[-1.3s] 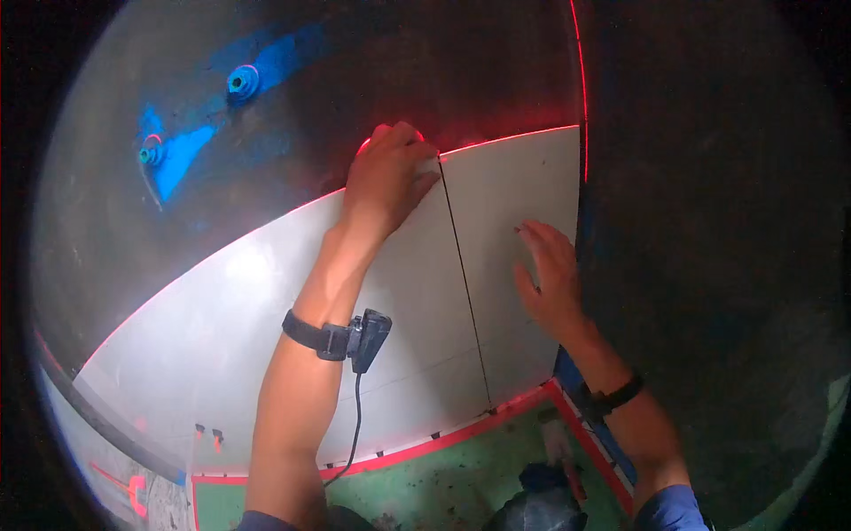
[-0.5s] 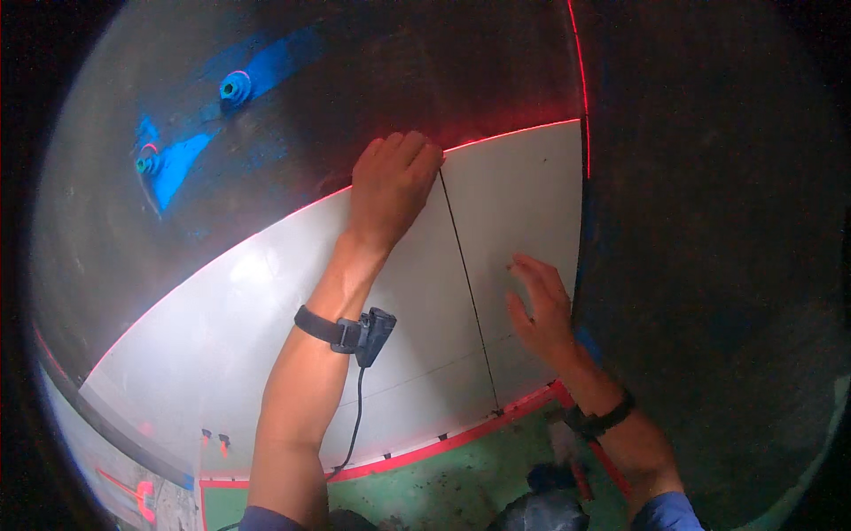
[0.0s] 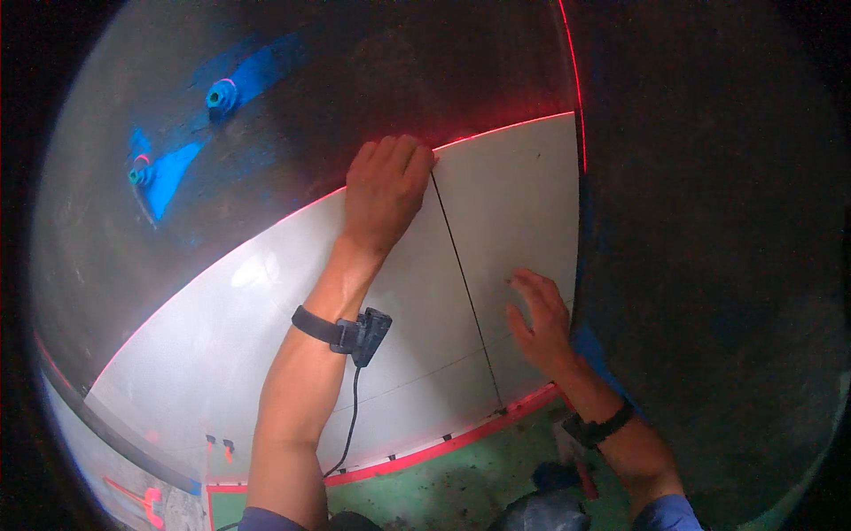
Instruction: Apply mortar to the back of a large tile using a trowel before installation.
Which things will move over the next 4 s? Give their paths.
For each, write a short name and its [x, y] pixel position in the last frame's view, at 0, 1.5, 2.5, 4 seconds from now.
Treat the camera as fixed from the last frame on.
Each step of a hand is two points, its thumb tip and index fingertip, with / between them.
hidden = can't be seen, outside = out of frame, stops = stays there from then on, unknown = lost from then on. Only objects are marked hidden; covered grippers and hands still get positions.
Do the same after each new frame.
left hand: [431, 163]/[422, 162] [419, 177]/[416, 153] [429, 177]/[420, 149] [433, 180]/[431, 150]
right hand: [512, 310]/[515, 281] [523, 362]/[525, 341] [557, 150]/[546, 113] [572, 164]/[565, 123]

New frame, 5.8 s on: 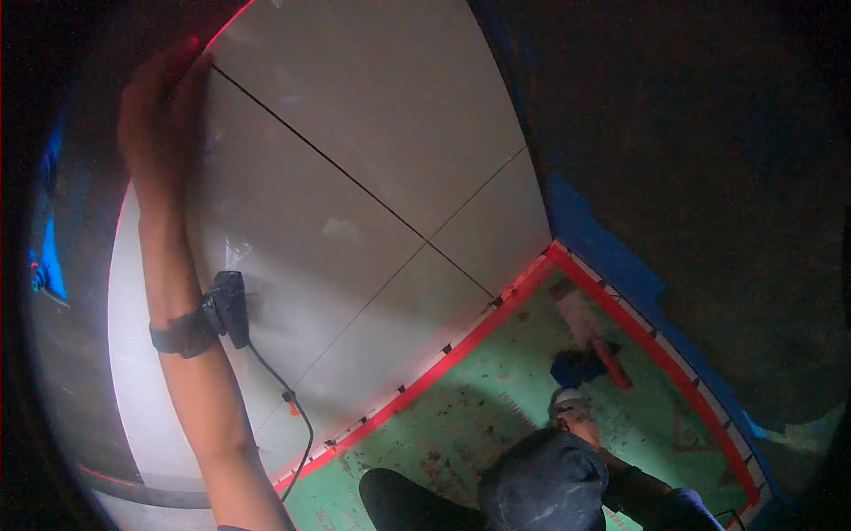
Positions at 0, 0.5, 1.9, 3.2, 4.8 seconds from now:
left hand: [201, 61]/[190, 48] [221, 65]/[206, 54] [268, 185]/[264, 96] [292, 182]/[314, 129] [431, 261]/[445, 225]
right hand: [559, 431]/[560, 413] [558, 426]/[559, 407] [597, 388]/[589, 383] [329, 324]/[361, 335] [442, 201]/[446, 217]

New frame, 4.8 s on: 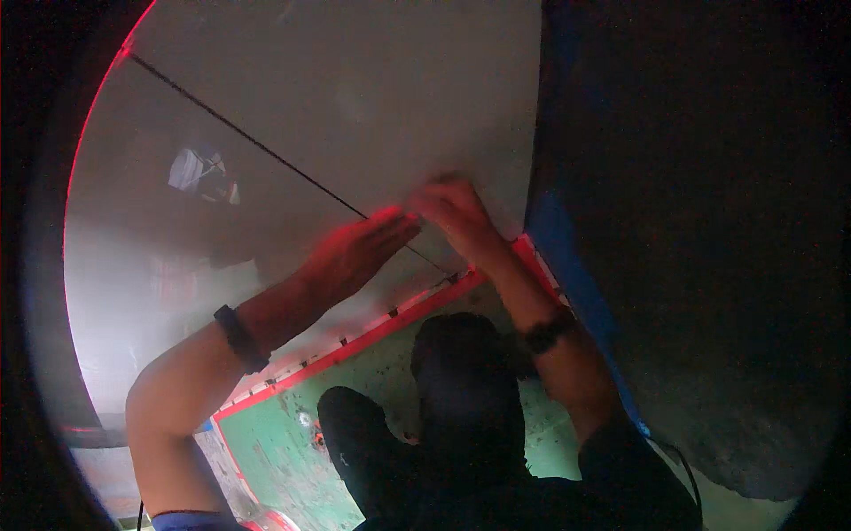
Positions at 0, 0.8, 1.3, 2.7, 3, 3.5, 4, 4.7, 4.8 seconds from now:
left hand: [393, 262]/[416, 222] [386, 255]/[400, 219] [324, 223]/[357, 197] [130, 306]/[103, 310] [121, 325]/[144, 329] outside outside outside outside
right hand: [418, 207]/[418, 217] [395, 212]/[397, 222] [421, 217]/[416, 224] [126, 255]/[159, 259] [153, 263]/[177, 243] outside outside outside outside

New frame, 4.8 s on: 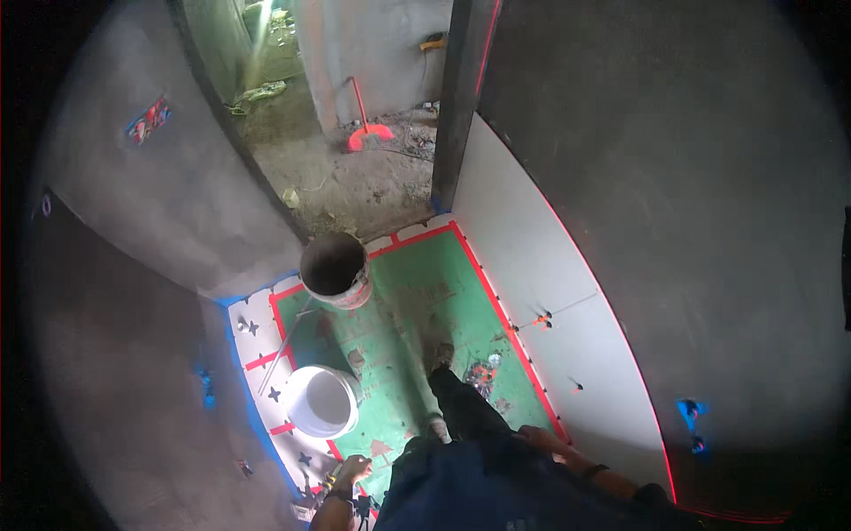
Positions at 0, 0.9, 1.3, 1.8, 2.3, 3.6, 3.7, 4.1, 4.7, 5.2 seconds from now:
left hand: [372, 457]/[371, 464] [470, 147]/[476, 126] [465, 139]/[472, 123] [459, 136]/[466, 120] [444, 192]/[441, 192] [342, 388]/[344, 397] [356, 386]/[358, 397] [383, 421]/[389, 428] [408, 371]/[411, 379] [411, 366]/[417, 375]
right hand: [513, 438]/[519, 434] [512, 348]/[516, 353] [503, 304]/[506, 311] [505, 290]/[508, 294] [514, 309]/[519, 313] [479, 301]/[482, 294] [491, 272]/[491, 262] [480, 184]/[468, 178] [467, 186]/[457, 179] [472, 186]/[460, 179]

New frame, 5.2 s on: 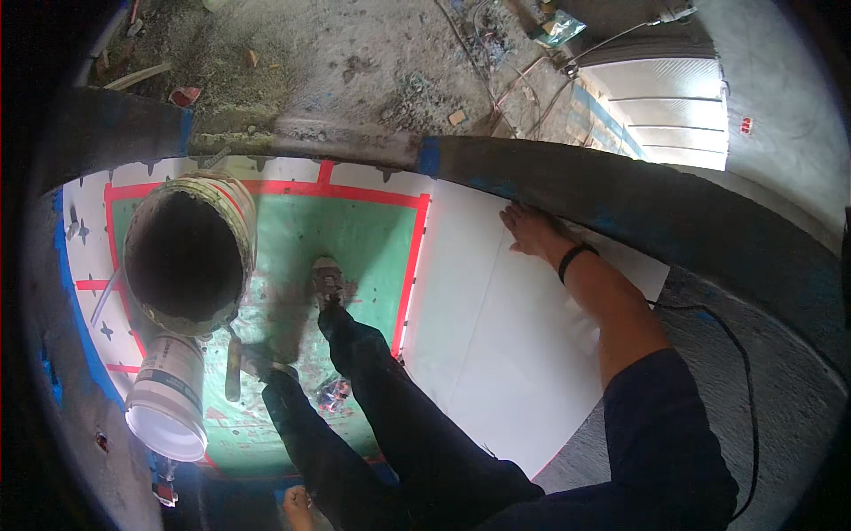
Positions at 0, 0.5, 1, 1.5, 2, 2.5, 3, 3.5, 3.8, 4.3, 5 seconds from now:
left hand: [298, 486]/[301, 490] [289, 468]/[292, 469] [317, 477]/[333, 476] [251, 493]/[252, 492] [141, 444]/[146, 449] [220, 285]/[199, 304] [276, 349]/[257, 341] [239, 317]/[221, 325] [237, 257]/[227, 273] outside outside
right hand: [512, 246]/[505, 211] [525, 265]/[518, 232] [375, 425]/[387, 384] [377, 478]/[384, 452] [376, 439]/[373, 419] [379, 478]/[369, 465] [357, 469]/[355, 460] [435, 438]/[428, 425] [470, 429]/[454, 418] [520, 263]/[487, 264] [529, 3]/[504, 8]

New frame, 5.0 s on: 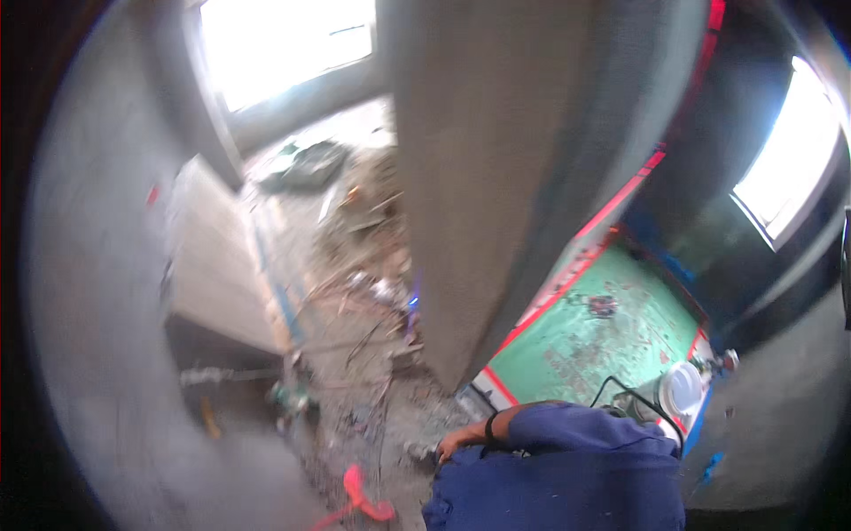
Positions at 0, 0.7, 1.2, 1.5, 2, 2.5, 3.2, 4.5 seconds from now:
right hand: [444, 461]/[443, 461] [423, 463]/[424, 455] [406, 437]/[410, 429] [402, 381]/[406, 375] [437, 411]/[442, 407] [423, 364]/[430, 364] [342, 282]/[349, 282] [292, 205]/[293, 211]

